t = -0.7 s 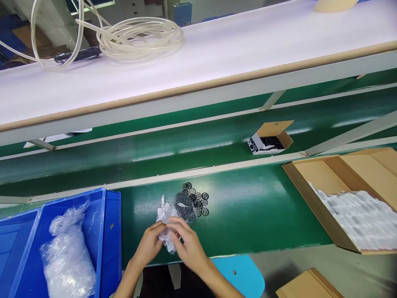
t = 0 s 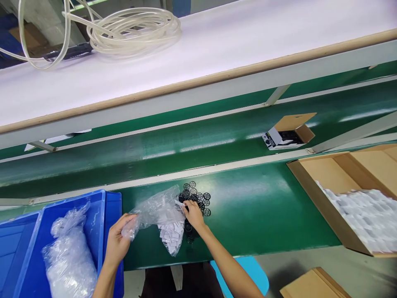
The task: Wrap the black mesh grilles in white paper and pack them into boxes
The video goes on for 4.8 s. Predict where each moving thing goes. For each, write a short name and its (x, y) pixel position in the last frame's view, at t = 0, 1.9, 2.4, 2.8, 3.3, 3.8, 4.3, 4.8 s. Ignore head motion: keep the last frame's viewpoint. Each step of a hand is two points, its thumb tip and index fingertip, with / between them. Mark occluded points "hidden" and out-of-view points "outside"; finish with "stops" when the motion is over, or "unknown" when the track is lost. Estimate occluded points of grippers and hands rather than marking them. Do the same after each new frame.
clear plastic grille bag: (152, 211) hidden hidden hidden (72, 232) stops
clear plastic bag for white papers: (172, 234) (172, 234) (172, 234) (172, 234) (172, 234) (159, 220) (151, 214) (151, 216)
bunch of white paper slips: (172, 236) (172, 236) (172, 236) (172, 236) (172, 236) (172, 236) (151, 215) (151, 216)
right hand: (184, 206)/(182, 204) (173, 205)/(172, 202) unknown

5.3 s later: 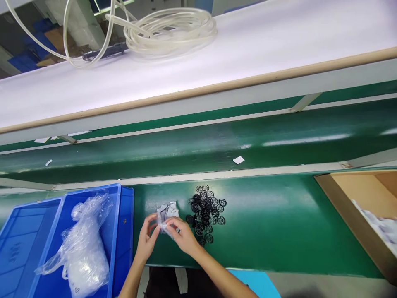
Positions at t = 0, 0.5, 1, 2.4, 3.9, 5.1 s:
clear plastic bag for white papers: (167, 218) (162, 280) (134, 276) (249, 246) (292, 210) (339, 219)
bunch of white paper slips: (167, 218) (163, 286) (135, 271) (262, 277) (283, 206) (274, 213)
left hand: (158, 224)/(157, 217) (144, 255)/(143, 260) (118, 284)/(111, 289) (263, 256)/(261, 248) (201, 219)/(201, 216) (192, 224)/(194, 221)
right hand: (167, 226)/(166, 229) (172, 285)/(172, 289) (200, 270)/(198, 275) outside/(317, 267) (360, 202)/(354, 207) outside

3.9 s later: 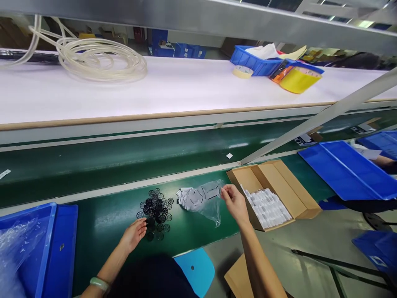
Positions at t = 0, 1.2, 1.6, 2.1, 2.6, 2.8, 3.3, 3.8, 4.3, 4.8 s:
clear plastic bag for white papers: (202, 199) (222, 202) (217, 196) (220, 198) (223, 199) (223, 204) (219, 217) (222, 220) (240, 226) (239, 236)
bunch of white paper slips: (194, 198) (187, 207) stops
left hand: (144, 223)/(145, 219) (136, 228)/(138, 226) (137, 227)/(138, 225) (133, 231)/(135, 229) (154, 218)/(156, 217) (170, 214)/(173, 213) (195, 229)/(197, 217) (203, 228)/(204, 224) (211, 234)/(211, 225) (219, 252)/(217, 240)
right hand: (221, 188)/(223, 191) (240, 185)/(238, 185) (238, 183)/(237, 183) (242, 182)/(241, 181) (247, 187)/(246, 185) (259, 194)/(258, 190) (272, 215)/(270, 211) (269, 212)/(267, 211) (299, 211)/(295, 210) (302, 217)/(297, 213)

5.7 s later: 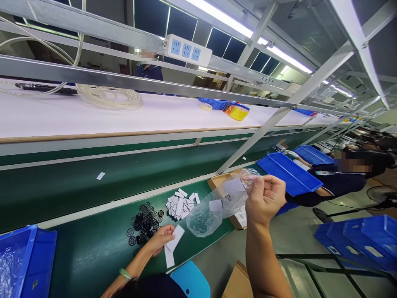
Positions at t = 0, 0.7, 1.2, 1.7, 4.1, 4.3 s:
clear plastic bag for white papers: (218, 204) (207, 214) (199, 223) (202, 225) (157, 242) (161, 244)
left hand: (177, 238)/(175, 235) (189, 232)/(190, 232) unknown
right hand: (259, 178)/(260, 181) (246, 178)/(247, 179) (227, 188)/(227, 189) (249, 187)/(247, 188) (176, 214)/(175, 213) (179, 206)/(179, 208)

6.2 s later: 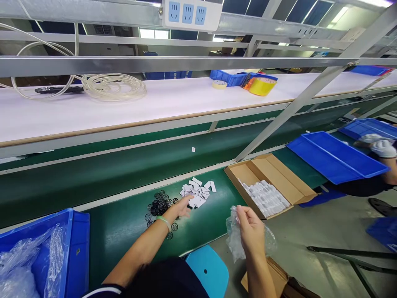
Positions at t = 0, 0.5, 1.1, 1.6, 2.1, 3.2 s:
clear plastic grille bag: (55, 258) (55, 258) (55, 258) (55, 258) (55, 258) (31, 274)
clear plastic bag for white papers: (245, 236) (148, 262) outside outside (10, 273) (23, 265)
right hand: (236, 208)/(234, 214) (146, 264)/(148, 238) outside outside/(47, 271) (7, 295)/(12, 282) (20, 273)/(28, 260)

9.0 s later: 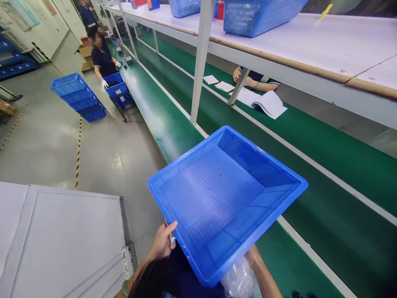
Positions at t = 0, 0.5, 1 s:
left hand: (178, 222)/(176, 226) (173, 231)/(172, 230) (180, 230)/(173, 238)

